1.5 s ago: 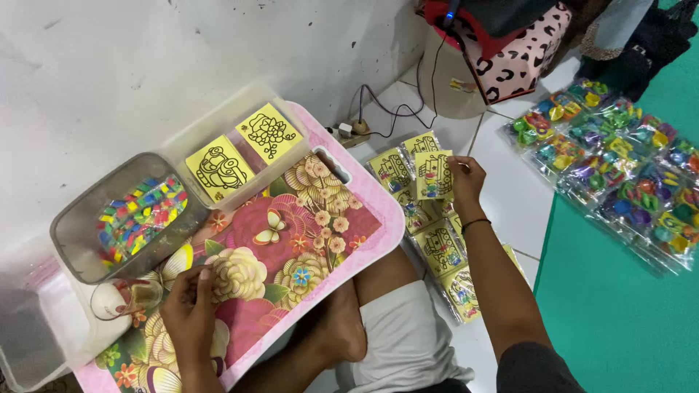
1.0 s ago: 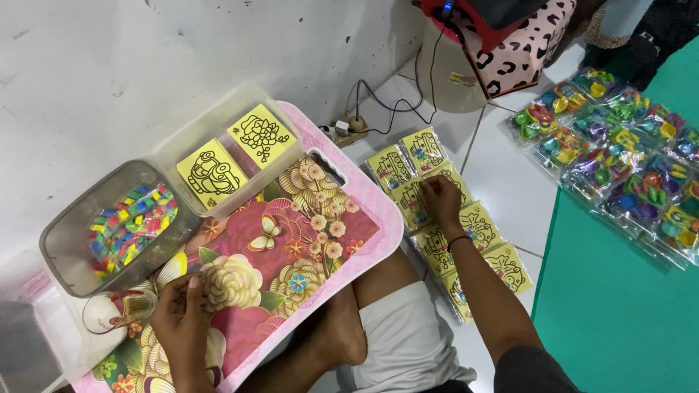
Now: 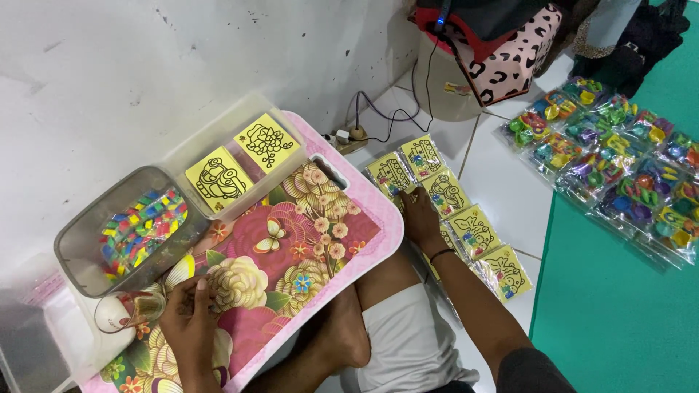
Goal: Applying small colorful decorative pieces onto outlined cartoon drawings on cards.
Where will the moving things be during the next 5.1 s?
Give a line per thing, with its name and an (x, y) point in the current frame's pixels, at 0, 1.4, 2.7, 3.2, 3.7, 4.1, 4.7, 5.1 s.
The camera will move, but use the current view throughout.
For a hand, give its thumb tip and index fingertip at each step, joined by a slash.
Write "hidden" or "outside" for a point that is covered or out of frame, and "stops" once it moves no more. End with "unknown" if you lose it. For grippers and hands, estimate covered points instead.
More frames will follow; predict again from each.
bagged yellow picture card with colorful pieces: (401, 202) (421, 236) stops
clear plastic sleeve: hidden hidden hidden (25, 297) (157, 261) (241, 245) stops
left hand: (203, 282)/(206, 278) (214, 277)/(218, 272) (117, 306)/(107, 304) (41, 330)/(37, 309) (161, 302)/(166, 285) (224, 294)/(234, 273) (225, 280)/(221, 260) (222, 270)/(230, 269)
right hand: (398, 212)/(399, 191) (239, 244)/(259, 239) (260, 214)/(282, 221) (263, 212)/(283, 220) (278, 188)/(270, 213) (261, 234)/(267, 237) (265, 217)/(265, 220) (262, 215)/(263, 217)

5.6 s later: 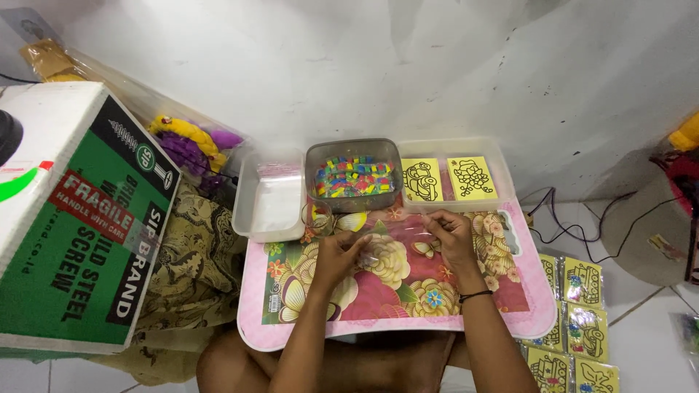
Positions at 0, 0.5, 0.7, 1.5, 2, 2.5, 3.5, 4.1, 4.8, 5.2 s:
clear plastic sleeve: (395, 237) (393, 236) (392, 234) (388, 239) (392, 226) (389, 230) (381, 226) (378, 229) stops
left hand: (367, 240)/(367, 247) (367, 240)/(371, 238) (366, 239)/(370, 238) (351, 227)/(359, 242) (364, 235)/(365, 244) stops
right hand: (426, 220)/(423, 220) (418, 229)/(405, 228) (418, 226)/(403, 225) (430, 218)/(410, 210) (437, 216)/(419, 226) (453, 211)/(438, 213) (456, 185)/(465, 169) (426, 196)/(446, 187) (432, 187)/(443, 182) (435, 172)/(441, 167)

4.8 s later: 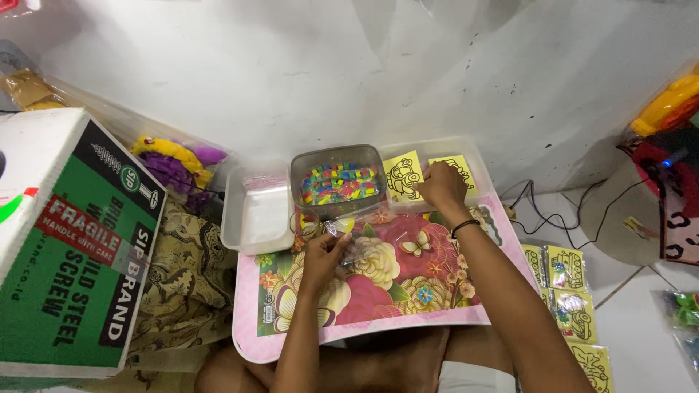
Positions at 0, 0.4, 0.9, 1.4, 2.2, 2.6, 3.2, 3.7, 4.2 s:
yellow card with car drawing: (403, 176) (402, 172) (403, 177) (403, 175) (435, 197) (421, 210) (409, 216) (416, 212) (423, 210)
right hand: (413, 188)/(423, 183) (415, 174)/(420, 169) (419, 175)/(424, 170) (417, 174)/(424, 171) (448, 209)/(466, 177) (435, 218)/(449, 193) (431, 218)/(441, 206) (442, 218)/(449, 214) (448, 222)/(457, 222)

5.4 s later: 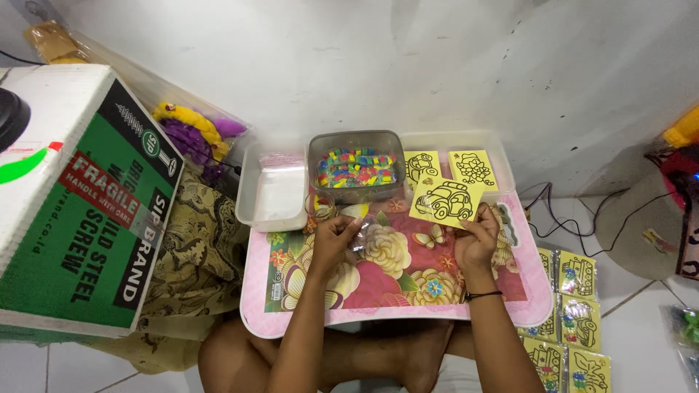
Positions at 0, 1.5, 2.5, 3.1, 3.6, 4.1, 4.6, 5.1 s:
yellow card with car drawing: (446, 201) (437, 212) (411, 221) (396, 222) (386, 223) (374, 226) stops
left hand: (359, 221)/(363, 228) (358, 220)/(361, 227) (365, 229)/(370, 226) (368, 230)/(368, 223) (366, 231)/(364, 225) (367, 233)/(365, 227) (361, 227)/(366, 224) (363, 228)/(366, 224)
right hand: (466, 220)/(472, 215) (463, 227)/(461, 220) (419, 221)/(430, 213) (425, 219)/(423, 210) (420, 223)/(417, 212) (412, 232)/(407, 221) stops

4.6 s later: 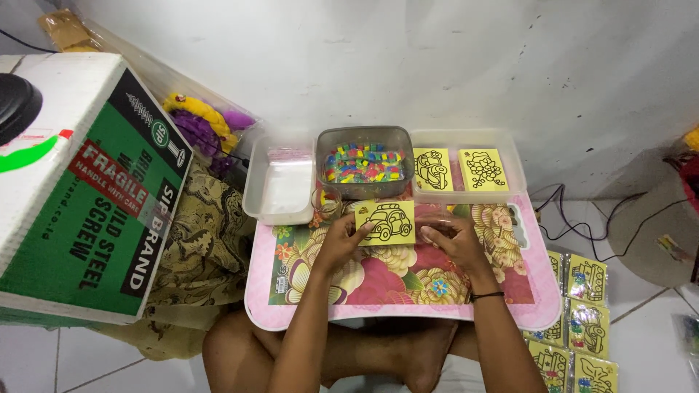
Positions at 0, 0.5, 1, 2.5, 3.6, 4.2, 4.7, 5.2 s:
clear plastic sleeve: (401, 224) (401, 222) (401, 222) (396, 219) (398, 220) (396, 220) (400, 241) (402, 238)
yellow card with car drawing: (384, 223) (385, 222) (384, 221) (381, 219) (383, 219) (383, 220) (389, 237) (390, 235)
right hand: (424, 231)/(419, 222) (424, 232)/(417, 222) (432, 228)/(425, 215) (446, 217)/(443, 210) (461, 250)/(461, 246) (375, 198)/(380, 191) (362, 175)/(372, 180) (349, 167)/(363, 186)

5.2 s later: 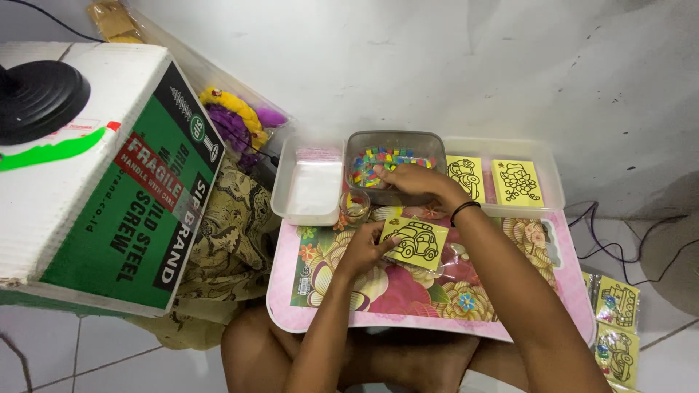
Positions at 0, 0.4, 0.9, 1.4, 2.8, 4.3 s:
small packet of colorful pieces: hidden (382, 181) (398, 171) (465, 202) (423, 237) (403, 232)
right hand: (377, 170)/(387, 190) (376, 177)/(395, 191) (392, 171)/(400, 165) (485, 206)/(485, 199) (431, 241)/(433, 231) (426, 239)/(428, 237)

